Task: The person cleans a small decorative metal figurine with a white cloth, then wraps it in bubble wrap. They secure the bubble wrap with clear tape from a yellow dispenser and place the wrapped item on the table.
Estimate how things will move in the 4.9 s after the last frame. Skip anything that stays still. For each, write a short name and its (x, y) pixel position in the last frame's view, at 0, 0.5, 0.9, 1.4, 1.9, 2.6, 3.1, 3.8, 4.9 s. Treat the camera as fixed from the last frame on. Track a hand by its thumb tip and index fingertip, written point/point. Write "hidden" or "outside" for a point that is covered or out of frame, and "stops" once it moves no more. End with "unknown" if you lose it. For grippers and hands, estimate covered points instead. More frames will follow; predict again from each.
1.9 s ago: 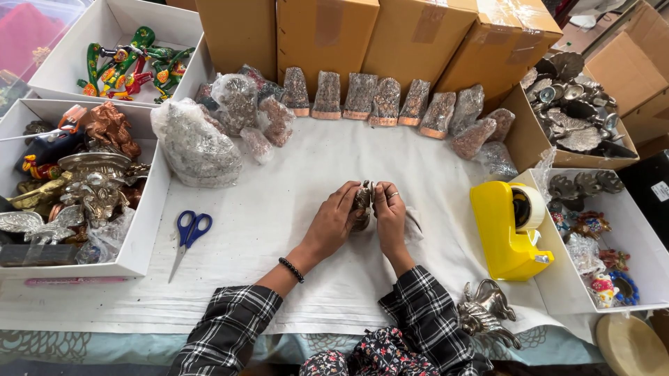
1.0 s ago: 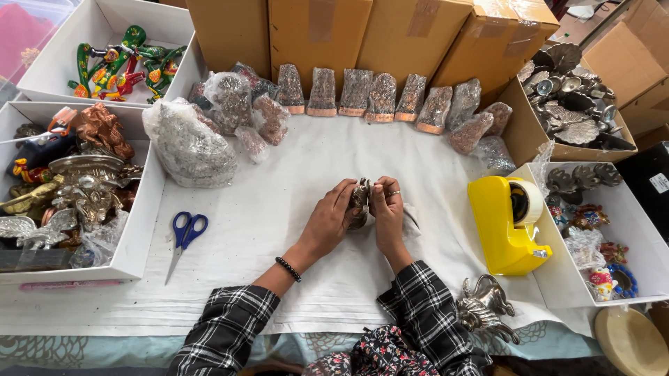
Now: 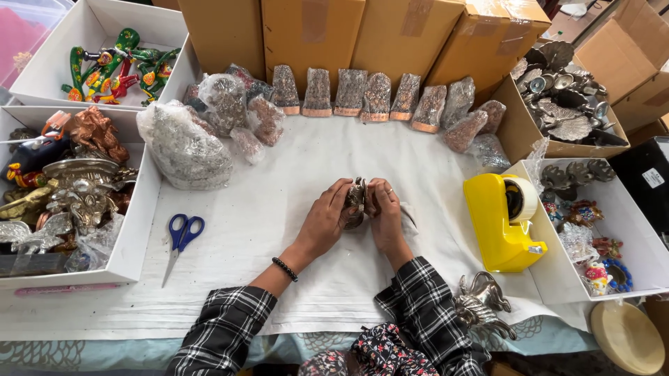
small metal figurine: (355, 203) (354, 204) (356, 204) (355, 204) (355, 204) (348, 207) (342, 211) (343, 214) (350, 205)
white cloth: (408, 218) (408, 218) (408, 218) (408, 218) (408, 218) (389, 224) (394, 207) (352, 191) (368, 202)
left hand: (353, 210)/(350, 183) (351, 211)/(350, 184) (352, 211)/(352, 183) (353, 211)/(352, 184) (353, 212)/(352, 184) (344, 207)/(350, 182) (336, 200)/(349, 189) (337, 202)/(346, 189) (350, 226)/(338, 186)
right hand: (378, 183)/(371, 187) (370, 188)/(367, 189) (373, 185)/(367, 190) (373, 189)/(376, 183) (398, 184)/(384, 170) (412, 198)/(403, 164) (382, 216)/(384, 201) (375, 201)/(372, 189) (372, 213)/(365, 207)

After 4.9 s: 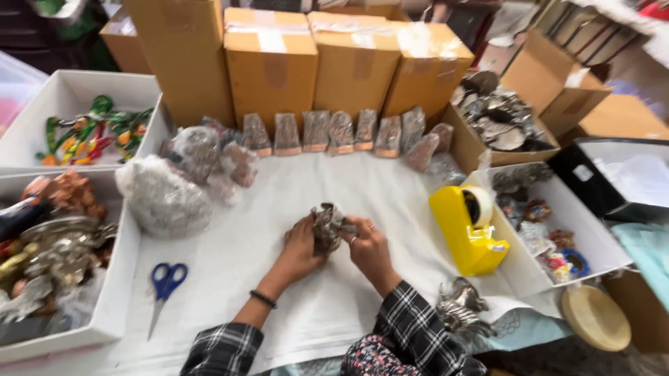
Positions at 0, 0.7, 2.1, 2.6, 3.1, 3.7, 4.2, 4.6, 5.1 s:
small metal figurine: (325, 228) (327, 221) (328, 224) (329, 224) (330, 225) (339, 222) (335, 225) (336, 224) (325, 202)
white cloth: (341, 221) (343, 220) (358, 231) (361, 225) (369, 231) (369, 231) (369, 231) (369, 231) (364, 226)
left hand: (328, 247)/(312, 210) (332, 244)/(321, 212) (325, 248)/(318, 214) (324, 248)/(318, 214) (328, 248)/(321, 215) (328, 247)/(322, 217) (325, 250)/(318, 218) (340, 244)/(321, 214) (325, 220)/(315, 199)
right hand: (346, 230)/(338, 226) (344, 231)/(343, 222) (341, 240)/(344, 237) (354, 230)/(358, 223) (331, 280)/(334, 273) (549, 290)/(558, 290) (567, 288)/(590, 295) (605, 256)/(597, 260) (340, 266)/(342, 242)

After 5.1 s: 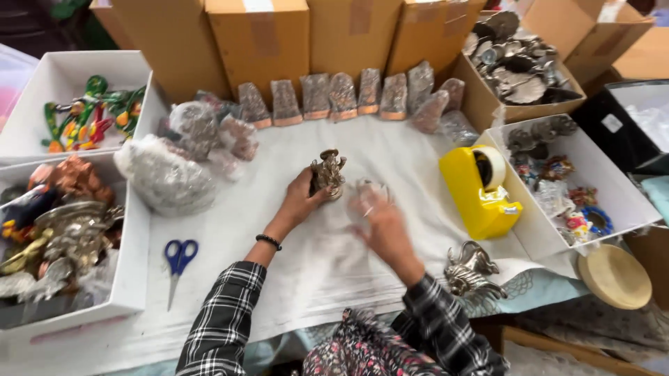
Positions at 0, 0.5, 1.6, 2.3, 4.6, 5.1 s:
white cloth: (370, 195) hidden (411, 166) stops
small crumpled plastic wrap piece: (92, 280) (92, 280) (56, 280) (300, 185) hidden hidden
left hand: (330, 193)/(319, 172) (371, 275)/(371, 248) (17, 263)/(29, 269) (323, 226)/(327, 204) unknown
right hand: (349, 237)/(349, 213) (363, 179)/(367, 158) (265, 247)/(261, 245) (329, 180)/(313, 172) outside outside

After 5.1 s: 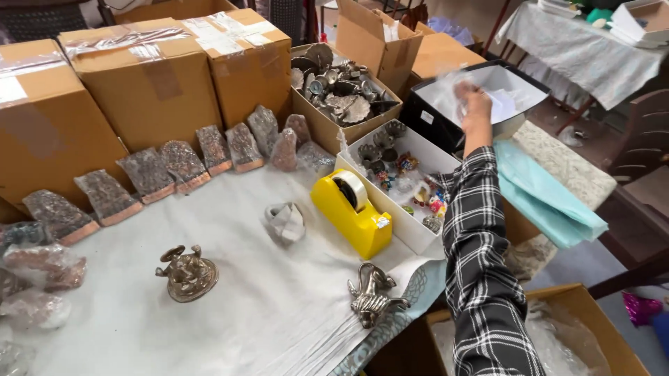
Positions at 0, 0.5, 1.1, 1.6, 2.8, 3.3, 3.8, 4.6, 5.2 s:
large bubble wrap sheet: (456, 92) (512, 69) (468, 109) (470, 107) (117, 147) (25, 250) (108, 269) (129, 287) (102, 284)
right hand: (454, 86)/(460, 84) (524, 77)/(540, 66) (485, 108)/(492, 101) (479, 102)/(475, 107) (423, 91)/(431, 78) (92, 290)/(104, 267) (147, 279)/(156, 260) (200, 284)/(203, 282) (203, 270)/(207, 268)

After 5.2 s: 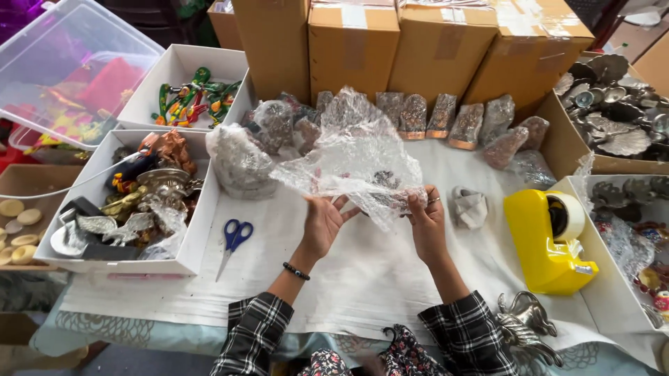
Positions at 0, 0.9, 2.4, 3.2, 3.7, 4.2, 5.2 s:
large bubble wrap sheet: (352, 162) (351, 179) (360, 167) (324, 199) (323, 211) (325, 215) (342, 232)
left hand: (302, 193)/(342, 179) (355, 209)/(370, 207) (363, 210)/(370, 204) (365, 230)/(375, 226) (374, 234)/(377, 247) (372, 241)/(380, 249) (393, 284)/(397, 282)
right hand: (413, 195)/(415, 196) (423, 194)/(418, 195) (429, 195)/(434, 181) (389, 226)/(401, 191) (390, 224)/(394, 219) (399, 215)/(400, 222) (578, 246)/(564, 246)

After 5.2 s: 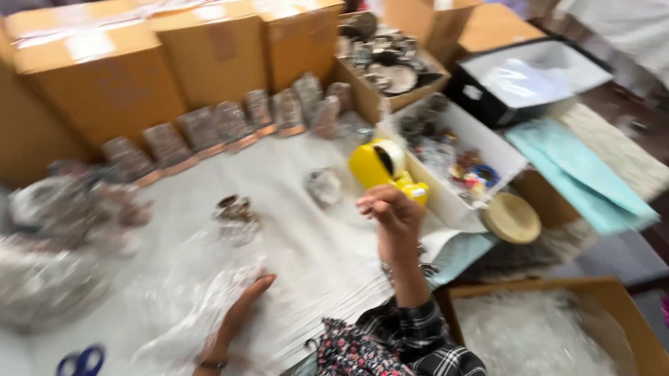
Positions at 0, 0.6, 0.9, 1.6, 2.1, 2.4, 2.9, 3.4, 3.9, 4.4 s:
small metal figurine: (236, 218) (236, 218) (236, 218) (236, 218) (236, 218) (236, 218) (236, 218) (245, 205) (273, 244) (219, 213)
large bubble wrap sheet: (199, 298) (205, 292) (210, 306) (180, 305) (139, 316) (136, 290) (82, 290) (167, 273) (208, 284) (224, 288)
left hand: (279, 310)/(284, 302) (269, 292)/(264, 291) (274, 296)/(271, 297) (238, 271)/(260, 277) (161, 272)/(217, 245) (195, 272)/(187, 252) (179, 285)/(183, 272) (240, 274)/(226, 283) (292, 271)/(270, 235) (298, 293)/(280, 260)
right hand: (377, 199)/(370, 203) (546, 167)/(552, 168) (506, 177)/(515, 172) (434, 220)/(422, 179) (217, 284)/(200, 285) (223, 260)/(218, 263) (229, 239)/(250, 188) (235, 228)/(247, 207) (284, 259)/(236, 229) (213, 230)/(222, 203)

